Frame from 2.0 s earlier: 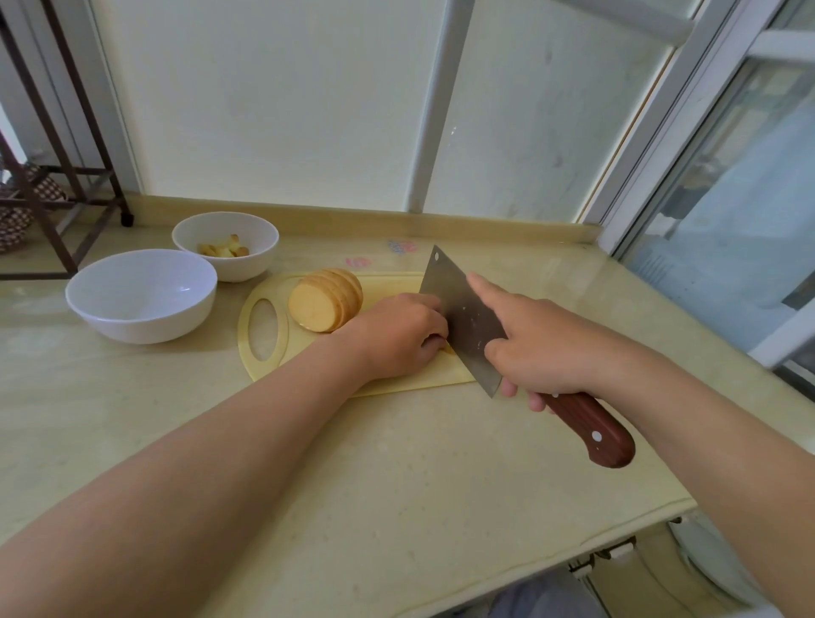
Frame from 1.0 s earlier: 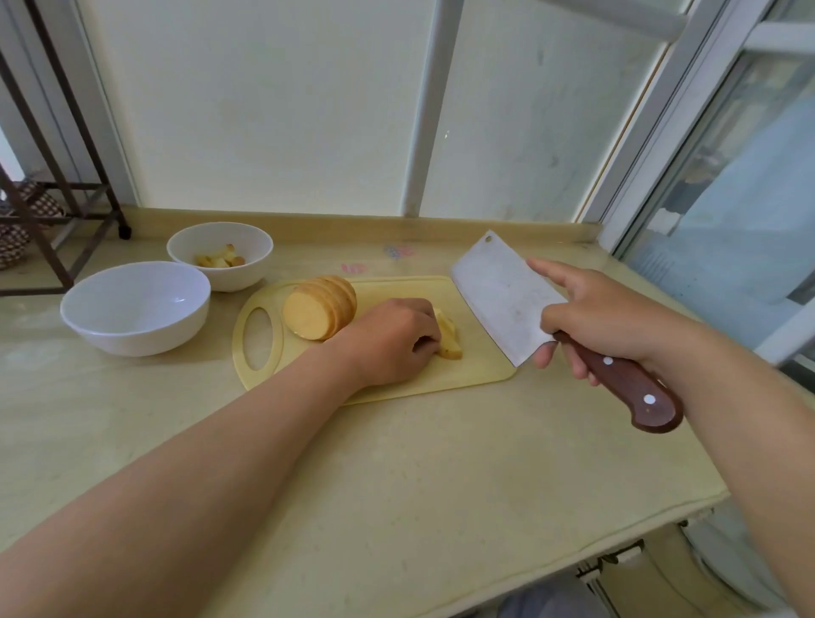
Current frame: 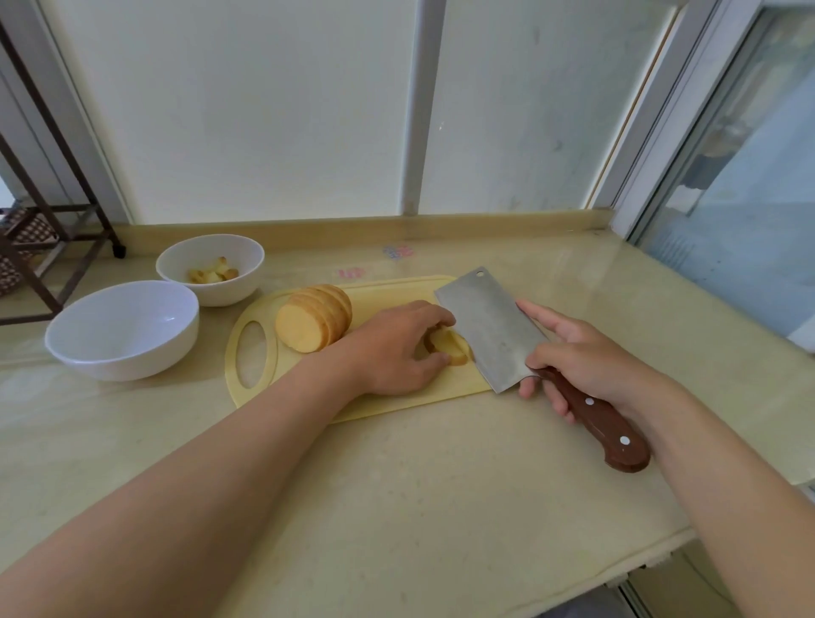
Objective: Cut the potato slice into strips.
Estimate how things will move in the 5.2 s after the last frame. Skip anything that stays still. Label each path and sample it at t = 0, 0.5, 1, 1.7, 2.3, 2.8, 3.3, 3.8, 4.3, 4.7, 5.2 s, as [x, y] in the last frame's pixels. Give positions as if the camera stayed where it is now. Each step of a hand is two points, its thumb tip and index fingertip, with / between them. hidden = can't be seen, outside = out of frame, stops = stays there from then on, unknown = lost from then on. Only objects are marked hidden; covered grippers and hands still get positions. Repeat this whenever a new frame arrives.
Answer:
cleaver with brown wooden handle: [503, 338] [488, 330] [468, 306] [511, 313] [522, 315] [503, 329] [485, 320] [484, 315] [486, 325] [489, 342] [458, 310]
bunch of cut potato pieces: [447, 344] [453, 349] [458, 354] [456, 352] [452, 355] [447, 354] [448, 355] [456, 355] [456, 361] stops
left hand: [447, 355]/[452, 319] [450, 352]/[451, 351] [456, 351]/[444, 334] [455, 354]/[438, 331] [445, 335]/[442, 335] [444, 364]/[437, 330] [449, 358]/[442, 335] [456, 355]/[446, 339] [446, 360]/[447, 357] [451, 360]/[456, 360] [444, 364]/[440, 364]
right hand: [532, 361]/[513, 296] [516, 350]/[488, 282] [499, 316]/[448, 248] [542, 326]/[501, 245] [555, 330]/[519, 248] [527, 345]/[494, 267] [513, 340]/[480, 261] [514, 332]/[479, 253] [514, 342]/[476, 261] [526, 359]/[475, 278] [490, 332]/[459, 254]

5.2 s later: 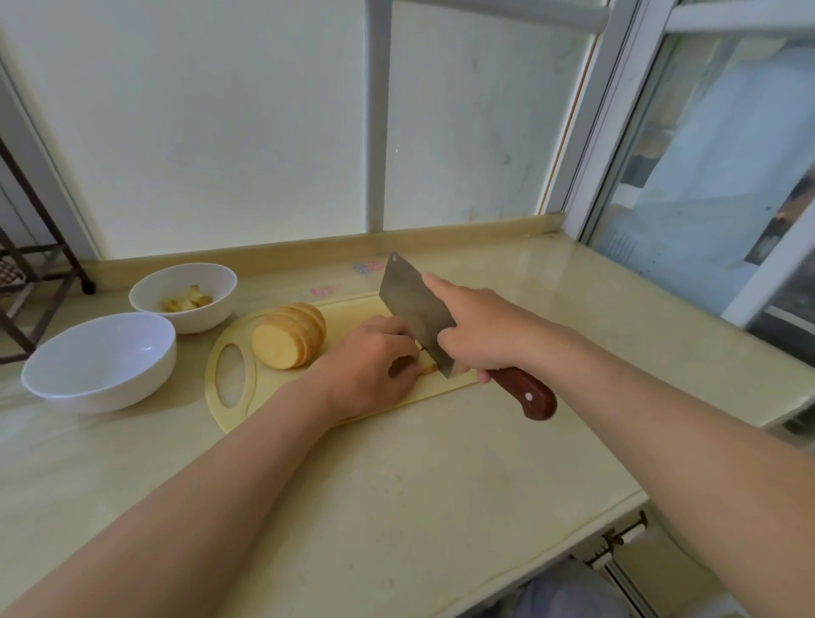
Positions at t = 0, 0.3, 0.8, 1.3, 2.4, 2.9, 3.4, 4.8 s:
cleaver with brown wooden handle: [424, 316] [434, 324] [435, 334] [448, 348] [418, 322] [399, 325] [424, 290] [436, 368]
bunch of cut potato pieces: [424, 364] [423, 363] [415, 371] [414, 373] [405, 373] [392, 374] [396, 353] [396, 353]
left hand: [416, 367]/[413, 368] [416, 365]/[413, 369] [415, 367]/[415, 369] [416, 366]/[414, 370] [393, 364]/[401, 366] [391, 368]/[401, 369] [390, 365]/[394, 369] [424, 342]/[416, 311]
right hand: [455, 333]/[421, 264] [465, 337]/[425, 268] [466, 348]/[421, 277] [477, 360]/[430, 288] [447, 337]/[409, 263] [430, 344]/[389, 275] [454, 303]/[433, 241] [452, 375]/[425, 318]

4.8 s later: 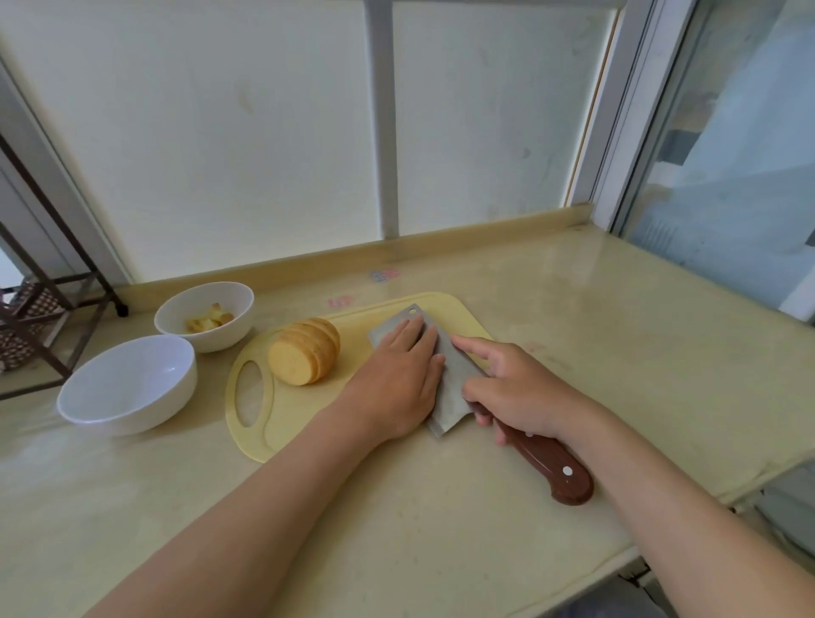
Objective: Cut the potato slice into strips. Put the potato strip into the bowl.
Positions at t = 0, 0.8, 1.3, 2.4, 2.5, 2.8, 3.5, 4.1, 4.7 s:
cleaver with brown wooden handle: [452, 380] [450, 357] [383, 286] [422, 294] [444, 310] [463, 345] [440, 367] [445, 373] [441, 333]
bunch of cut potato pieces: [398, 375] [398, 375] [398, 375] [398, 375] [398, 375] [417, 364] [401, 376] [419, 368] [415, 322]
left hand: [439, 353]/[431, 321] [424, 328]/[424, 327] [354, 258]/[364, 266] [360, 326]/[376, 311] [396, 359]/[395, 325] [402, 382]/[390, 346] [391, 378]/[394, 372] [399, 375]/[410, 355] [385, 303]/[398, 283]
right hand: [469, 387]/[439, 328] [473, 368]/[447, 319] [403, 289]/[384, 245] [452, 306]/[429, 260] [475, 326]/[451, 278] [494, 359]/[463, 317] [457, 373]/[440, 334] [468, 380]/[430, 338] [471, 346]/[450, 298]

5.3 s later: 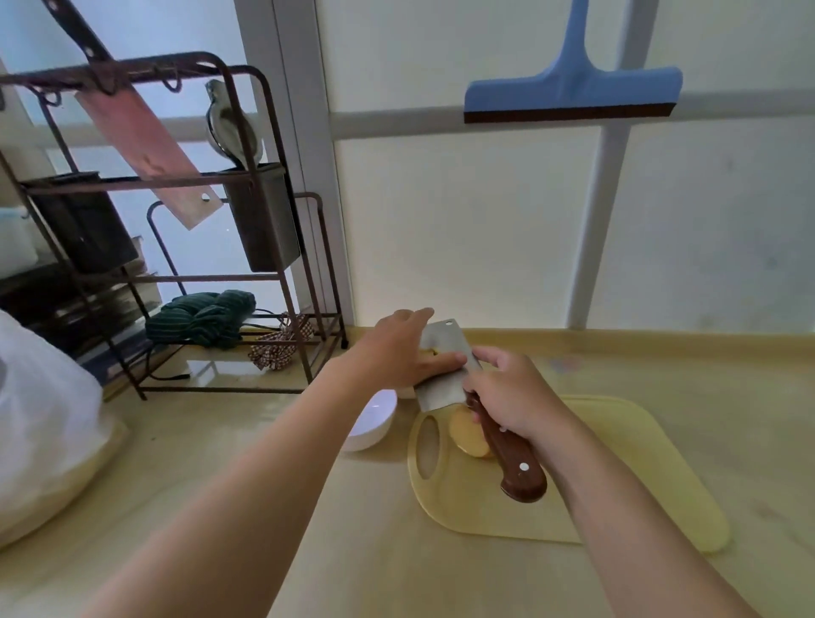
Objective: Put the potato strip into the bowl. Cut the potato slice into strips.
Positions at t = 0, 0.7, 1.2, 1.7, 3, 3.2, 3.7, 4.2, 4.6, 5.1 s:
cleaver with brown wooden handle: [446, 376] [470, 378] [566, 391] [560, 418] [559, 405] [562, 404] [662, 412] [659, 428] [646, 432] [647, 441]
bunch of cut potato pieces: [493, 397] [403, 369] stops
round potato slice: [467, 435] [467, 435] [467, 435] [468, 427] [462, 426] [471, 422] [611, 470] [622, 468] [630, 475] [644, 492]
left hand: [463, 356]/[431, 306] [391, 348]/[393, 327] [504, 449]/[473, 386] [496, 452]/[476, 389] [483, 450]/[465, 387] [493, 448]/[475, 383] [632, 498]/[612, 435] [615, 485]/[620, 472] [623, 487]/[625, 478] [632, 495]/[631, 499]
right hand: [471, 383]/[450, 365] [498, 390]/[480, 356] [599, 411]/[583, 367] [595, 438]/[573, 388] [592, 426]/[575, 376] [595, 426]/[578, 373] [705, 424]/[660, 372] [697, 431]/[663, 378] [690, 444]/[638, 403] [696, 462]/[670, 450]

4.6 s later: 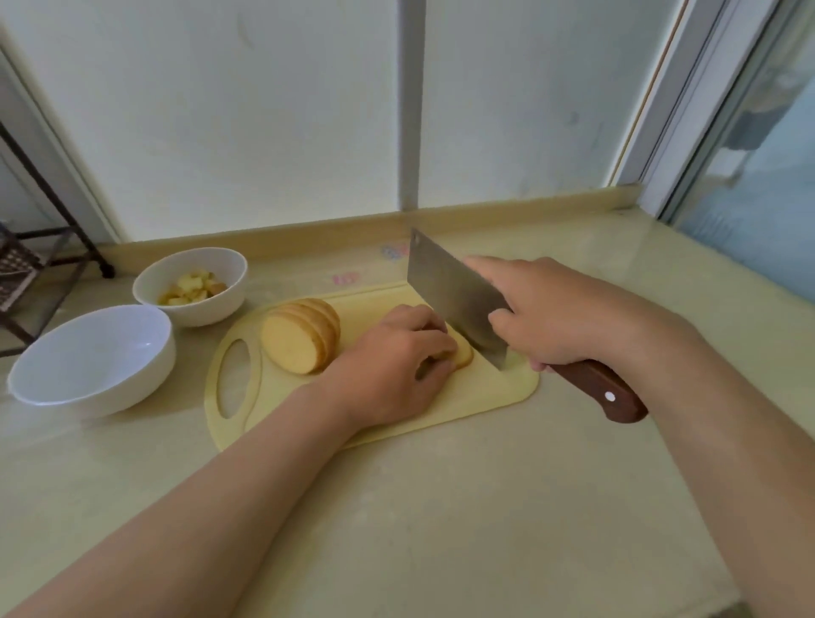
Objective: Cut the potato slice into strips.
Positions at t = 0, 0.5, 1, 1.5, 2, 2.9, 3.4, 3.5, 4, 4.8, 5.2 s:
cleaver with brown wooden handle: [469, 302] [469, 311] [464, 312] [481, 335] [448, 309] [480, 340] [440, 315] [440, 316] [449, 318] [449, 336] [438, 318]
round potato slice: [457, 349] [467, 367] [462, 373] [463, 372] [461, 377] [453, 378] [450, 381] [449, 381] [446, 382] [436, 387] [430, 384]
left hand: [451, 363]/[454, 353] [458, 369]/[459, 372] [461, 370]/[462, 368] [461, 369]/[464, 363] [447, 375]/[449, 382] [450, 366]/[455, 370] [449, 369]/[455, 371] [442, 370]/[449, 372] [443, 366]/[442, 372] [434, 362]/[440, 369] [436, 364]/[441, 369]
right hand: [507, 304]/[461, 273] [511, 321]/[490, 315] [509, 321]/[474, 301] [523, 341]/[454, 271] [486, 322]/[429, 250] [529, 346]/[450, 272] [481, 323]/[419, 253] [486, 326]/[422, 256] [499, 325]/[426, 252] [484, 342]/[421, 271] [483, 328]/[415, 257]

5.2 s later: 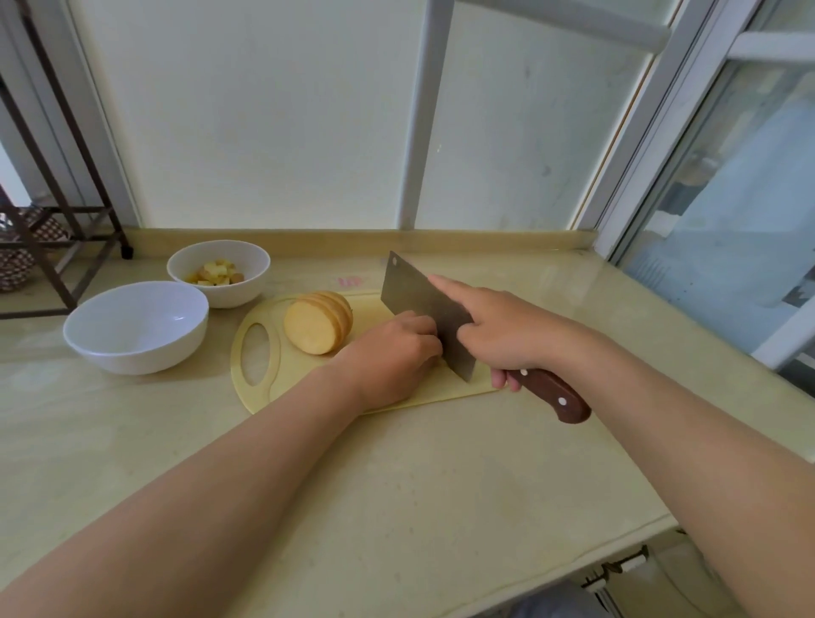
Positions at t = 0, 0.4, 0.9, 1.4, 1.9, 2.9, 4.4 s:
cleaver with brown wooden handle: [439, 315] [495, 328] [485, 324] [461, 306] [510, 293] [501, 296] [482, 333]
round potato slice: [438, 359] [443, 345] [443, 345] [443, 345] [443, 345] [454, 344] [453, 349]
left hand: [433, 354]/[436, 359] [421, 354]/[427, 338] [421, 333]/[423, 312] [423, 294]/[449, 301] [424, 291]/[429, 285] [440, 351]/[453, 314] [443, 346]/[430, 342]
right hand: [476, 325]/[424, 265] [526, 346]/[512, 298] [514, 342]/[501, 304] [484, 329]/[477, 286] [522, 322]/[528, 279] [517, 325]/[524, 283] [512, 341]/[481, 277]

